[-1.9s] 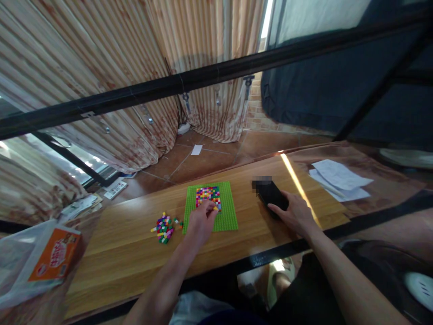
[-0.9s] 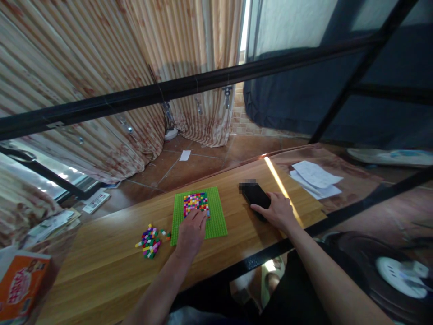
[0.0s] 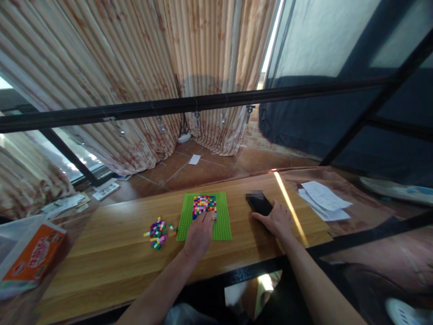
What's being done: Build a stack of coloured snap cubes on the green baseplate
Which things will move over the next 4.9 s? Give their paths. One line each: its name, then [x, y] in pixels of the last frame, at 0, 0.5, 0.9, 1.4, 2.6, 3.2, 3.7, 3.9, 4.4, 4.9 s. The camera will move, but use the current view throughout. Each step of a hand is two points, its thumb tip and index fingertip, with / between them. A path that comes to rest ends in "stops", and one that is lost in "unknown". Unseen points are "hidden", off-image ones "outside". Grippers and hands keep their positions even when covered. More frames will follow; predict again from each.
left hand: [211, 221]/[216, 215] [198, 226]/[191, 211] [201, 231]/[194, 215] [189, 236]/[186, 223] [175, 235]/[179, 233] [185, 227]/[190, 228] [207, 220]/[214, 218] [209, 218]/[216, 215] [210, 216]/[214, 204] [211, 220]/[216, 207]
right hand: [254, 212]/[273, 201] [273, 218]/[279, 206] [276, 199]/[287, 200] [249, 218]/[247, 220] [238, 228]/[238, 232] stops

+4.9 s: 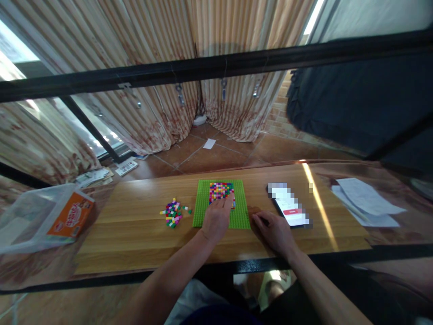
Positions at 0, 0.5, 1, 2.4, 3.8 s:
small green snap cube: [190, 212] [198, 211] [207, 210] hidden hidden
small pale mint snap cube: [186, 209] hidden hidden hidden [224, 201]
left hand: [227, 206]/[233, 194] [191, 215]/[197, 210] [204, 212]/[209, 211] [195, 221]/[200, 211] [222, 205]/[229, 204]

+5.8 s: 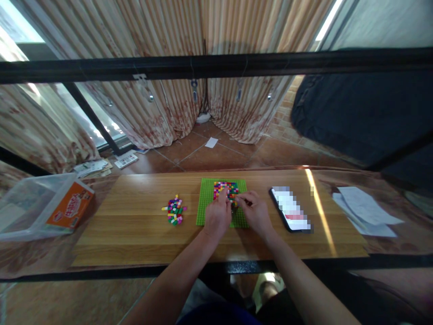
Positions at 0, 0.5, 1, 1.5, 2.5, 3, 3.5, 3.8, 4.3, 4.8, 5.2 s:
left hand: [228, 203]/[228, 189] [227, 210]/[229, 194] [227, 211]/[229, 192] [227, 212]/[229, 193] [175, 215]/[181, 208] [181, 210]/[186, 206] [228, 204]/[232, 204] [228, 204]/[230, 201] [227, 201]/[228, 191] [227, 201]/[228, 189] [227, 201]/[228, 186]
right hand: [237, 198]/[234, 200] [233, 202]/[231, 205] [234, 202]/[234, 202] [233, 199]/[236, 201] [247, 210]/[248, 211] [255, 209]/[255, 211] [258, 208]/[255, 209] [254, 204]/[251, 205] [231, 199]/[227, 201] [232, 197]/[228, 201] [233, 194]/[230, 199]

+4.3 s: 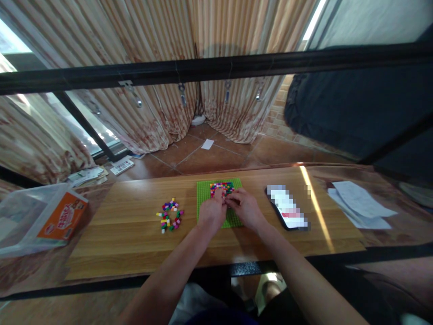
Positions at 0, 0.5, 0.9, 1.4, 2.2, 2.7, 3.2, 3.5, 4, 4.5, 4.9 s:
green baseplate with coloured cube stack: [222, 202] [222, 202] [222, 202] [222, 202] [222, 202] [222, 202] [222, 202] [222, 202] [222, 202] [217, 209] [210, 220]
left hand: [223, 203]/[224, 193] [223, 203]/[223, 190] [224, 203]/[223, 188] [209, 216]/[211, 202] [164, 215]/[167, 208] [181, 215]/[183, 215] [217, 211]/[219, 211] [226, 205]/[227, 206] [223, 205]/[224, 209] [187, 216]/[189, 212] [179, 215]/[180, 211]
right hand: [227, 200]/[223, 203] [227, 199]/[224, 203] [228, 196]/[226, 201] [226, 198]/[225, 199] [225, 201]/[226, 202] [224, 202]/[225, 202] [246, 208]/[244, 207] [249, 209]/[246, 208] [227, 200]/[235, 195] [224, 209]/[230, 205] [218, 221]/[225, 215]

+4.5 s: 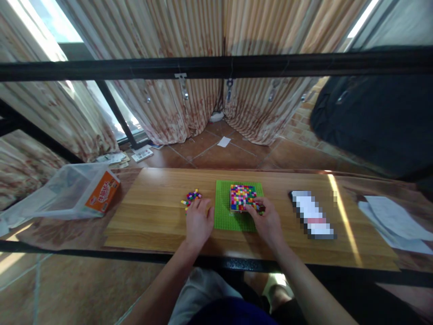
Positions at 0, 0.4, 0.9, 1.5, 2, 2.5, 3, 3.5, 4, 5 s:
green baseplate with coloured cube stack: [241, 205] [234, 213] stops
left hand: [211, 207]/[213, 203] [202, 205]/[202, 201] [227, 213]/[230, 213] [234, 218]/[238, 212] [229, 215]/[232, 213] [237, 215]/[238, 215] [233, 212]/[236, 204] [228, 219]/[234, 207] [190, 222]/[196, 216] [214, 216]/[219, 214]
right hand: [248, 205]/[253, 202] [242, 215]/[248, 212] [256, 221]/[256, 217] [246, 216]/[241, 214] [249, 215]/[244, 212] [250, 215]/[244, 213] [241, 208]/[244, 205] [240, 208]/[243, 204] [257, 227]/[255, 224] [255, 235]/[252, 233]

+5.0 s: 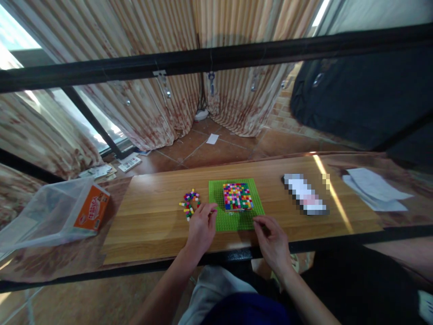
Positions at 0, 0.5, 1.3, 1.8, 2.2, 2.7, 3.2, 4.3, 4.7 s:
left hand: [214, 212]/[219, 210] [237, 208]/[239, 207] [233, 207]/[234, 201] [202, 213]/[204, 210] [203, 209]/[204, 212] [235, 204]/[237, 205] [234, 202]/[237, 203] [232, 209]/[236, 203] [191, 222]/[195, 216]
right hand: [257, 223]/[253, 222] [264, 223]/[260, 221] [238, 201]/[247, 193] [246, 202]/[250, 196] [259, 207]/[258, 204] [260, 212]/[257, 210] [260, 213]/[255, 211] [257, 215]/[251, 213] [256, 216]/[251, 214]

